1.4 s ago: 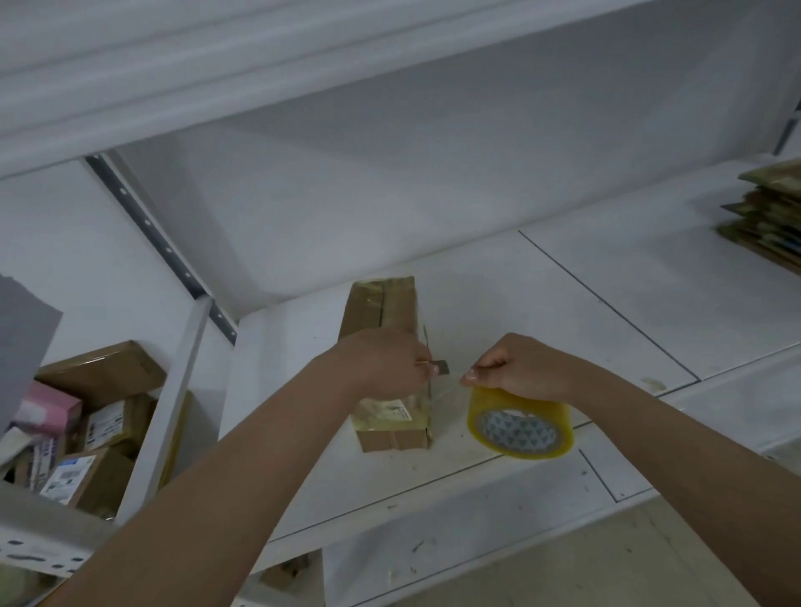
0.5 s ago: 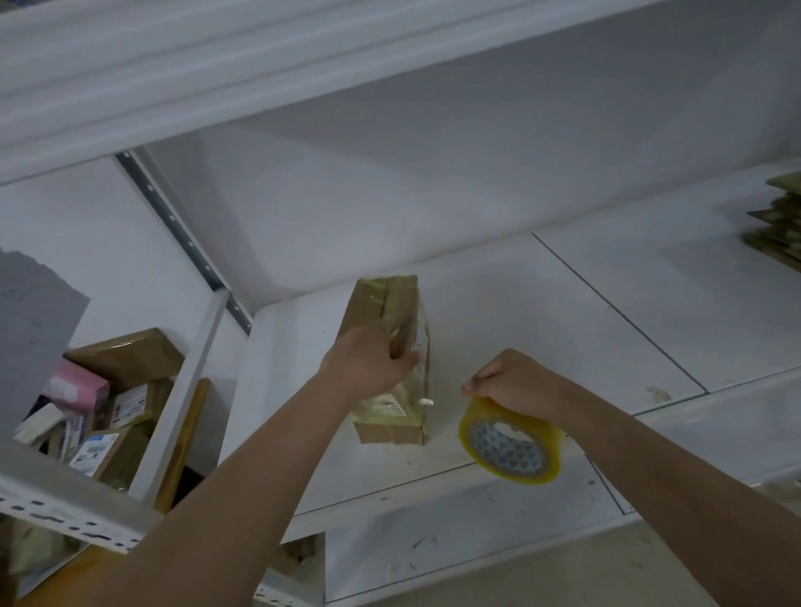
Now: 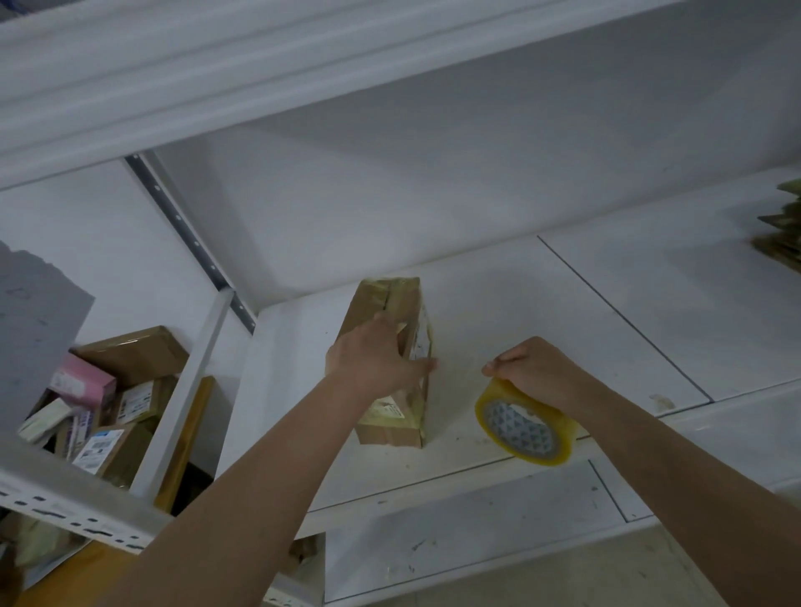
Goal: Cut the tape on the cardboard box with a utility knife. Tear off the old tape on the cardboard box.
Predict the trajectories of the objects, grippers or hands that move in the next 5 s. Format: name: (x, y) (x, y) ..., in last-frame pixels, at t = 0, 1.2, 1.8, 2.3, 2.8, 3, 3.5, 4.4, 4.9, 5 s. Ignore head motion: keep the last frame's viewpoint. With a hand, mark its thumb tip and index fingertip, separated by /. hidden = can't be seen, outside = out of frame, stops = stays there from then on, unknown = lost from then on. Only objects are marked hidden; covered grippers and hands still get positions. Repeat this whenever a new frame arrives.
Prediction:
small narrow cardboard box: (388, 348) (387, 355) (387, 355) (370, 358) (374, 358) (379, 359) (379, 364) (330, 386) (352, 400) (351, 398)
yellow tape roll: (524, 423) (444, 318) (439, 398) (309, 423) stops
yellow utility knife: (403, 333) (353, 299) (292, 431) (265, 438) (225, 450) (202, 457) stops
left hand: (436, 358)/(390, 329) (404, 310)/(407, 325) (300, 427)/(292, 425) (348, 380)/(344, 356) (346, 384)/(349, 361) (343, 388)/(349, 359) (330, 367)/(325, 329) (286, 334)/(303, 321) stops
right hand: (478, 367)/(477, 373) (487, 301)/(485, 288) (468, 387)/(484, 359) (364, 382)/(373, 351) (378, 392)/(381, 357) (379, 390)/(388, 346) (391, 373)/(395, 338) (349, 342)/(345, 312) (353, 329)/(361, 306) (356, 326)/(362, 306)

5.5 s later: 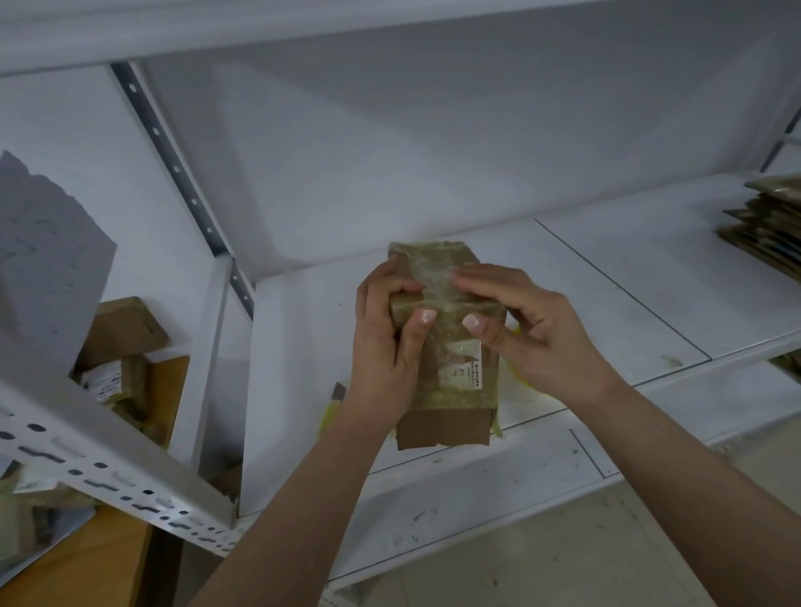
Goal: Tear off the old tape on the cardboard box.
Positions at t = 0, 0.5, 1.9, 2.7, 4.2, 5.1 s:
small narrow cardboard box: (443, 343) (446, 347) (426, 297) (429, 336) (432, 337) (449, 352)
left hand: (431, 297)/(420, 286) (441, 331)/(439, 334) (421, 287)/(409, 256) (421, 365)/(421, 344) (385, 325)/(394, 303) (388, 285)/(413, 287)
right hand: (465, 312)/(454, 281) (449, 329)/(443, 323) (435, 260)/(458, 265) (447, 367)/(451, 349) (454, 359)/(450, 311) (493, 288)/(455, 271)

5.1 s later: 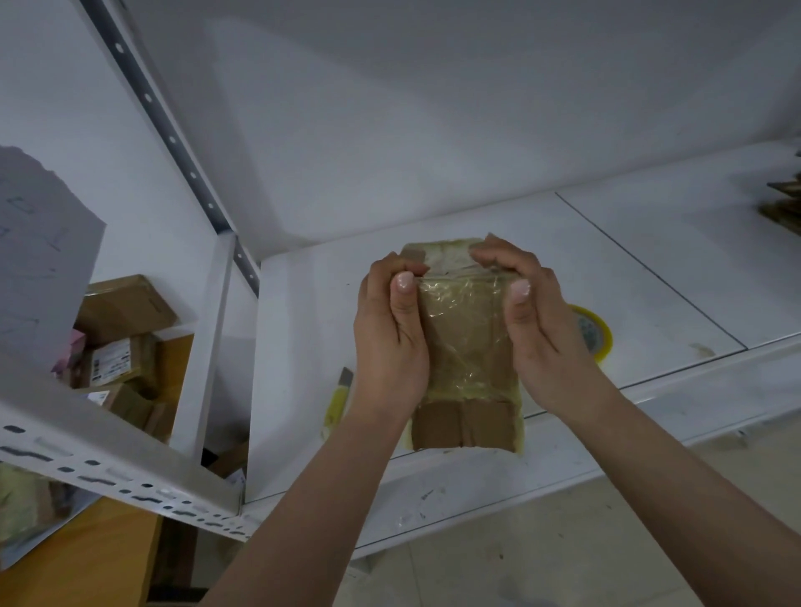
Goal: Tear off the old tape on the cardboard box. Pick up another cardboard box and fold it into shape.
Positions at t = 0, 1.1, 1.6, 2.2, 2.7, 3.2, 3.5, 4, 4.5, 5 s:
small narrow cardboard box: (463, 344) (442, 340) (445, 341) (447, 341) (453, 330) (456, 356) (442, 349) (333, 253) (325, 263) (322, 267)
left hand: (396, 272)/(425, 272) (443, 373)/(445, 360) (449, 373)/(449, 365) (446, 438)/(404, 369) (422, 348)/(406, 294) (417, 328)/(384, 322) (387, 351)/(372, 342) (271, 239)/(268, 240) (278, 245)/(277, 249) (289, 186)/(285, 178)
right hand: (516, 278)/(472, 255) (468, 367)/(453, 348) (474, 364)/(461, 346) (466, 458)/(479, 364) (472, 342)/(488, 263) (468, 359)/(482, 332) (476, 358)/(479, 337) (352, 231)/(362, 225) (335, 242)/(348, 248) (373, 192)/(398, 172)

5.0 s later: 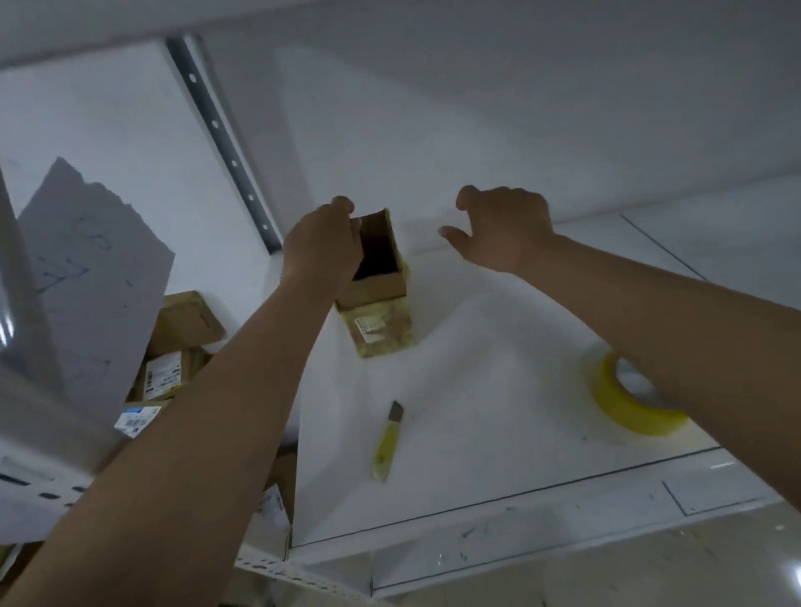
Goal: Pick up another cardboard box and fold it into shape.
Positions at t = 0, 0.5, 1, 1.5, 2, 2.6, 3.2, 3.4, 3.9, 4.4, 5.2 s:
wide cardboard box with white label: hidden outside outside outside outside outside outside outside outside (639, 250) (511, 356)
left hand: (351, 213)/(346, 204) (713, 238)/(692, 220) outside outside outside outside outside outside outside (573, 259)/(548, 239) (405, 290)/(420, 292)
right hand: (439, 220)/(464, 198) (785, 252)/outside outside outside outside outside outside outside outside outside (623, 283)/(552, 297)

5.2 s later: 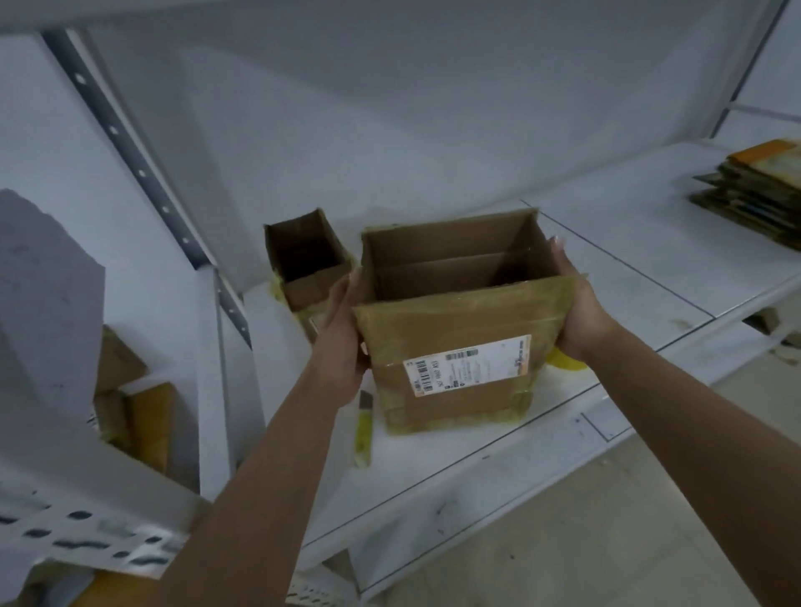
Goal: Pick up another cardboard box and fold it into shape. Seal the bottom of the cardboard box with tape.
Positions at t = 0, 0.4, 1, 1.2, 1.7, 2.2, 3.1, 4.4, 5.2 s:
yellow tape roll: (567, 358) (567, 358) (567, 358) (567, 358) (567, 333) (608, 344) (584, 255) (585, 247) (589, 256)
wide cardboard box with white label: (461, 325) (462, 342) (471, 342) (470, 342) (476, 343) (476, 346) (555, 344) (533, 345) (510, 347)
left hand: (366, 273)/(373, 279) (381, 293)/(374, 262) (385, 276)/(388, 276) (390, 287)/(385, 271) (456, 283)/(437, 252) (477, 349)/(436, 255) (551, 254)/(519, 241) (428, 227)/(473, 258) (408, 238)/(425, 260)
right hand: (544, 241)/(489, 265) (532, 264)/(520, 252) (548, 249)/(526, 267) (523, 276)/(526, 269) (563, 352)/(559, 319) (601, 334)/(602, 330) (579, 218)/(551, 246) (579, 210)/(549, 234) (553, 197)/(572, 232)

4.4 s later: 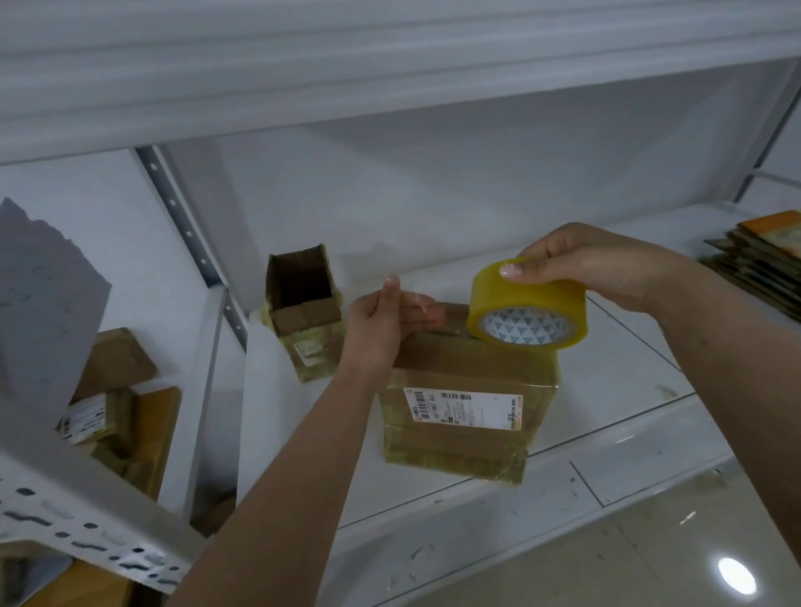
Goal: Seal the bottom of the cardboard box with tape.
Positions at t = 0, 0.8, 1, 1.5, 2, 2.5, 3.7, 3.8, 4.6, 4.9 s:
yellow tape roll: (527, 307) (522, 317) (507, 312) (491, 317) (491, 327) (485, 353) (494, 348) (494, 348) (465, 336) (487, 329)
wide cardboard box with white label: (466, 394) (446, 394) (443, 393) (457, 396) (457, 396) (462, 412) (459, 413) (461, 412) (471, 404) (477, 414)
left hand: (390, 274)/(429, 305) (374, 281)/(387, 303) (362, 283)/(376, 301) (329, 307)/(341, 332) (377, 367)/(375, 381) (383, 397)/(390, 399) (366, 336)/(393, 331) (364, 336)/(396, 331) (440, 411)/(437, 309) (443, 414)/(449, 320)
right hand: (503, 275)/(497, 291) (481, 261)/(510, 293) (488, 268)/(486, 291) (448, 260)/(476, 296) (438, 272)/(472, 297) (431, 294)/(471, 317) (442, 291)/(466, 311) (441, 291)/(465, 313) (469, 302)/(472, 332) (495, 282)/(478, 310)

